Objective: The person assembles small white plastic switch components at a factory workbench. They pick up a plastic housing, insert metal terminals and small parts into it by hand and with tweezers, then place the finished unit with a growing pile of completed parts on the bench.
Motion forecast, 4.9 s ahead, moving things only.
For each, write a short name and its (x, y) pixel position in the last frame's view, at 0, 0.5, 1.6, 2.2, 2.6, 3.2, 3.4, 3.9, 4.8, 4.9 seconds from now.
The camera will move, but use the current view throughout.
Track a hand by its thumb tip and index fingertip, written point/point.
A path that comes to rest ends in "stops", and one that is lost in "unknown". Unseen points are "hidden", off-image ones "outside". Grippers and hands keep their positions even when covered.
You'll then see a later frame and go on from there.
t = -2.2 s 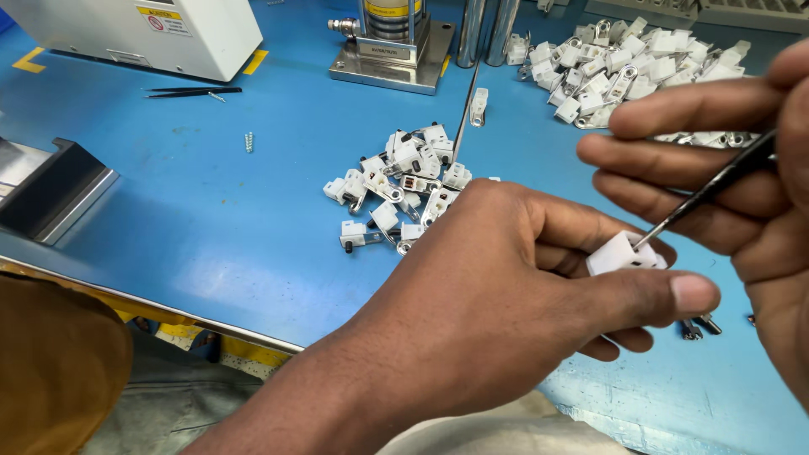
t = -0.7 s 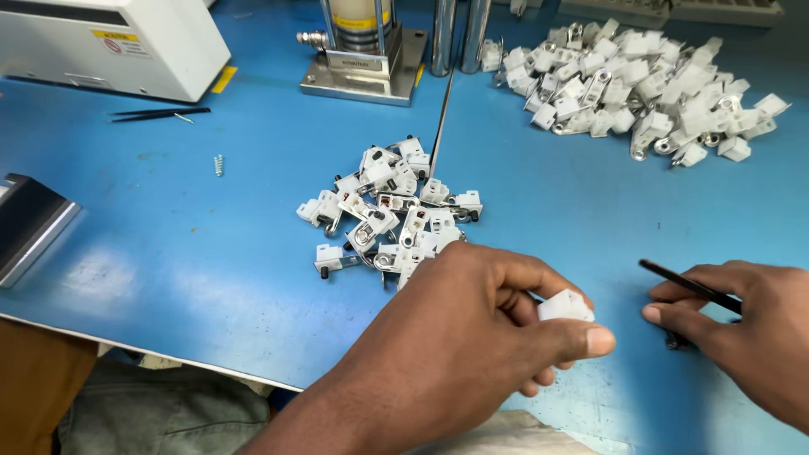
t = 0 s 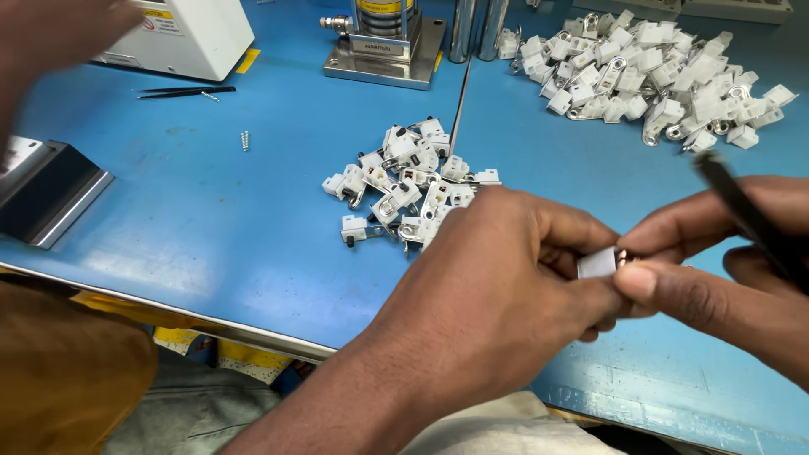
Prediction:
black tweezers: (752, 221) (720, 211) (631, 137) (608, 128) (582, 132) (543, 41) (587, 19) (749, 261) (737, 255) (727, 202)
white switch housing: (598, 264) (606, 271) (557, 167) (557, 172) (543, 185) (425, 170) hidden hidden hidden hidden
white switch housing: hidden hidden hidden hidden hidden (544, 64) (553, 48) (623, 280) (561, 234) (571, 227)
black plunger with copper contact: (687, 274) (687, 274) (687, 274) hidden hidden hidden hidden hidden (594, 244) (607, 238)
left hand: (618, 312)/(598, 317) (646, 314)/(619, 303) (589, 172)/(570, 188) (575, 182)/(566, 178) (577, 187)/(564, 179) (451, 153)/(428, 154) (502, 115)/(465, 98) (625, 250)/(629, 268) (587, 260)/(569, 250) (598, 255)/(577, 243)
right hand: (658, 276)/(675, 251) (794, 138)/(704, 156) (596, 70)/(572, 103) (666, 54)/(582, 117) outside/(520, 79) (542, 84)/(537, 60) (556, 75)/(552, 64) (680, 293)/(719, 278) (712, 149)/(680, 154) (730, 124)/(691, 105)

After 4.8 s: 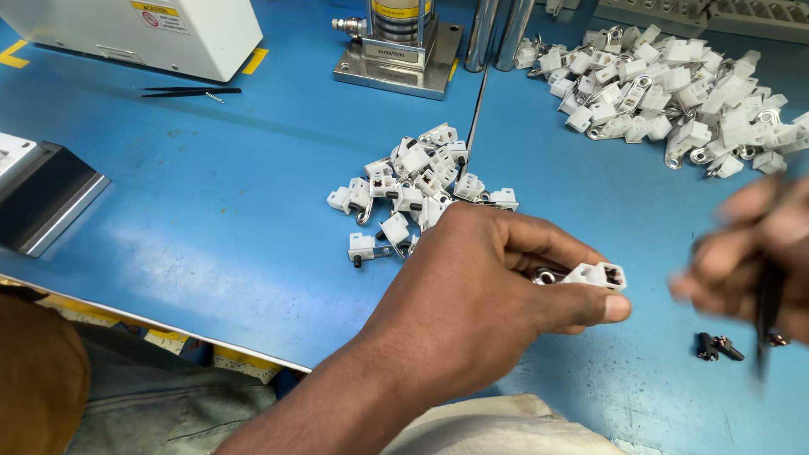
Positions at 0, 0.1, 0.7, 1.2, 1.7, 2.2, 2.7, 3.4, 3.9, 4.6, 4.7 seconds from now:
black tweezers: (767, 297) (763, 245) (674, 252) (550, 31) (741, 316) (781, 317) (757, 308) (785, 307) outside (756, 191) (753, 198)
white switch housing: (588, 278) (600, 272) (605, 267) (440, 177) hidden hidden hidden hidden hidden hidden hidden
white switch housing: hidden hidden hidden (534, 61) (599, 271) (658, 302) (602, 291) (708, 276) (647, 267) (661, 246) (652, 252)
black plunger with copper contact: (612, 274) (627, 267) hidden hidden hidden hidden hidden hidden hidden hidden hidden
black plunger with copper contact: (728, 348) (728, 348) (728, 348) (728, 348) (728, 348) (728, 348) (715, 332) outside hidden hidden hidden
left hand: (619, 312)/(594, 293) (632, 310)/(604, 287) (635, 299)/(614, 276) (475, 182)/(452, 166) (656, 283)/(630, 278) (698, 334)/(673, 328) (626, 324)/(609, 317) (754, 318)/(725, 295) (675, 303)/(656, 277) (714, 273)/(683, 266) (690, 286)/(656, 273)
right hand: (746, 184)/(707, 184) (774, 164)/(727, 137) (617, 254)/(605, 215) (534, 68)/(562, 54) (666, 334)/(666, 310) (722, 338)/(724, 330) (707, 330)/(709, 316) (759, 254)/(748, 257) (772, 183)/(760, 147) (788, 112)/(680, 130) outside/(688, 123)

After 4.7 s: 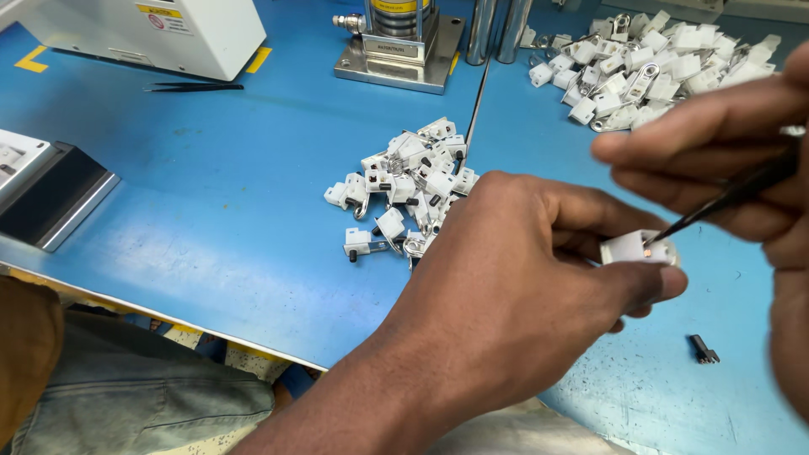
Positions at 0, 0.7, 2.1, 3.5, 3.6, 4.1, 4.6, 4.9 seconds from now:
black tweezers: (733, 196) (663, 160) (743, 326) (772, 259) (768, 269) (684, 189) (555, 47) (642, 213)
white switch housing: (636, 250) (535, 210) hidden hidden hidden hidden hidden hidden
white switch housing: hidden hidden (648, 375) (658, 318) (661, 322) (558, 259) (437, 147) hidden
white switch housing: (541, 75) (541, 75) (541, 75) (541, 75) (541, 75) (541, 75) (539, 72) (563, 238)
black plunger with copper contact: (703, 349) (703, 349) (694, 337) (669, 319) (675, 321) hidden hidden hidden
left hand: (669, 285)/(642, 271) (577, 208)/(533, 216) (713, 381)/(650, 393) (697, 372)/(648, 325) (717, 381)/(664, 344) (602, 277)/(556, 273) (473, 145)/(449, 149) (612, 227)/(608, 216)
right hand: (788, 113)/(672, 118) (689, 102)/(660, 93) (695, 358)/(713, 337) outside outside/(804, 132) (740, 129)/(703, 120) (538, 87)/(560, 53) (637, 273)/(637, 263)

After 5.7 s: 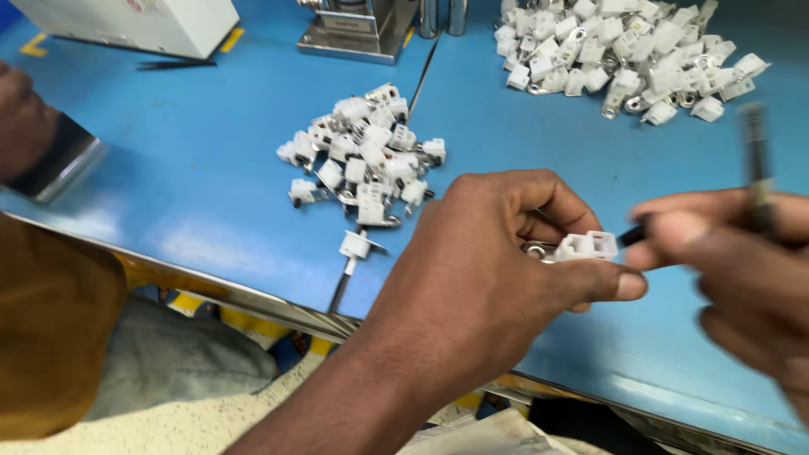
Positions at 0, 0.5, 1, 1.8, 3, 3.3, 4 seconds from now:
black tweezers: (758, 177) (673, 216) (647, 200) (734, 112) (731, 231) (745, 226) hidden
white switch housing: (579, 249) (512, 253) (443, 233) (427, 155) hidden hidden hidden
white switch housing: hidden hidden hidden hidden (513, 208) (522, 215) (559, 194)
black plunger with copper contact: (633, 234) (584, 259) (482, 241) hidden hidden hidden hidden
left hand: (643, 287)/(591, 264) (574, 301)/(540, 268) (476, 284)/(470, 265) (439, 164)/(432, 160) (543, 234)/(546, 222) (548, 238)/(554, 225) (576, 218)/(564, 209)
right hand: (667, 244)/(659, 241) (634, 267)/(631, 264) (721, 134)/(679, 119) (686, 146)/(700, 160) (675, 272)/(687, 263) (678, 279)/(709, 256) (699, 235)/(692, 221)

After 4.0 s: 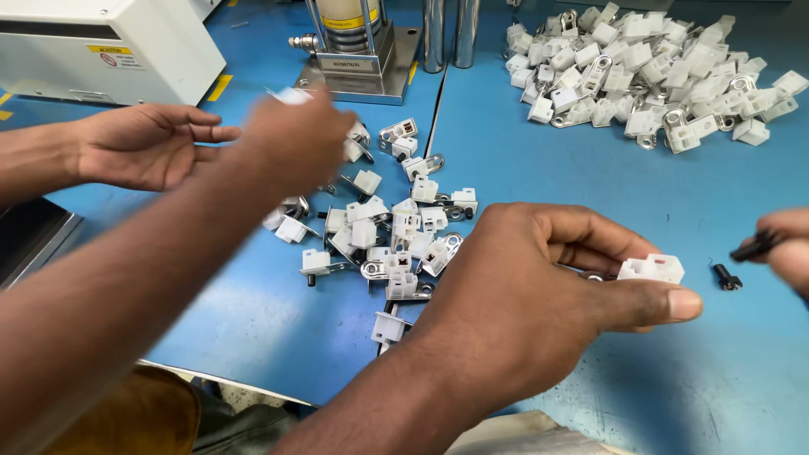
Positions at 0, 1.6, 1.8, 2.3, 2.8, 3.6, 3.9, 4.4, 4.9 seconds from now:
black tweezers: hidden hidden (746, 262) (789, 277) (752, 203) (716, 229) (781, 281) (751, 225) (755, 232)
white switch housing: (648, 270) (517, 279) hidden hidden hidden hidden hidden hidden hidden
white switch housing: (541, 110) (541, 110) (541, 110) (548, 113) (616, 268) (633, 268) (653, 250) (673, 246) (673, 244)
black plunger with copper contact: (726, 277) (726, 277) (708, 285) (711, 274) (632, 263) (653, 244) (670, 227) (690, 220) hidden
left hand: (691, 311)/(647, 282) (554, 305)/(528, 295) (512, 252)/(483, 223) (549, 132)/(540, 109) (691, 296)/(642, 298) (683, 299)/(637, 299) (714, 289)/(658, 282) (722, 296)/(664, 287) (734, 303)/(665, 297)
right hand: (754, 270)/(740, 253) (737, 266)/(741, 260) (703, 298)/(714, 291) (720, 294)/(727, 310) (673, 244)/(683, 249) (668, 261)/(681, 280) (749, 178)/(723, 175) (754, 121)/(708, 102) (780, 104)/(684, 142)

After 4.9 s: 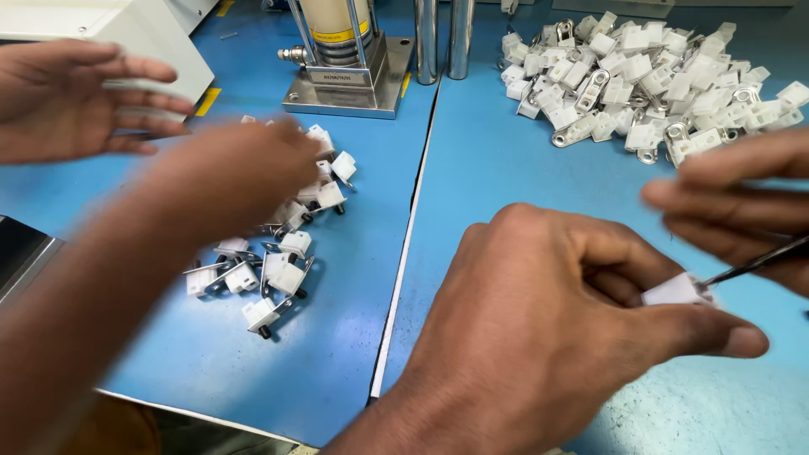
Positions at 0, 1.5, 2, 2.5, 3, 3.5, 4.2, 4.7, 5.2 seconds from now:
black tweezers: (762, 262) outside outside (785, 245) (744, 252) (606, 104) hidden hidden (741, 225)
white switch housing: (678, 293) (376, 232) stops
white switch housing: hidden (622, 366) (639, 293) (621, 302) (668, 302) (401, 250) (387, 248) stops
white switch housing: (561, 114) (561, 114) (561, 114) (561, 114) (561, 114) (564, 123) (597, 341) (611, 311) (630, 325)
black plunger with copper contact: hidden hidden (761, 232) (634, 295) hidden hidden hidden hidden hidden
black plunger with copper contact: hidden hidden hidden hidden hidden hidden hidden (778, 263) (731, 272)
left hand: (745, 356)/(669, 338) (646, 375)/(612, 376) (656, 313)/(619, 300) (656, 320)/(623, 299) (696, 329)/(655, 300) (444, 264)/(426, 271) (631, 373)/(599, 381) (641, 353)/(604, 352) (663, 352)/(651, 338)
right hand: (788, 129)/(686, 163) (746, 296)/(757, 280) (740, 258)/(746, 239) (734, 224)/(703, 217) (740, 152)/(648, 163) (584, 139)/(604, 114) (741, 299)/(752, 283) (755, 287)/(766, 281) (639, 294)/(661, 289)

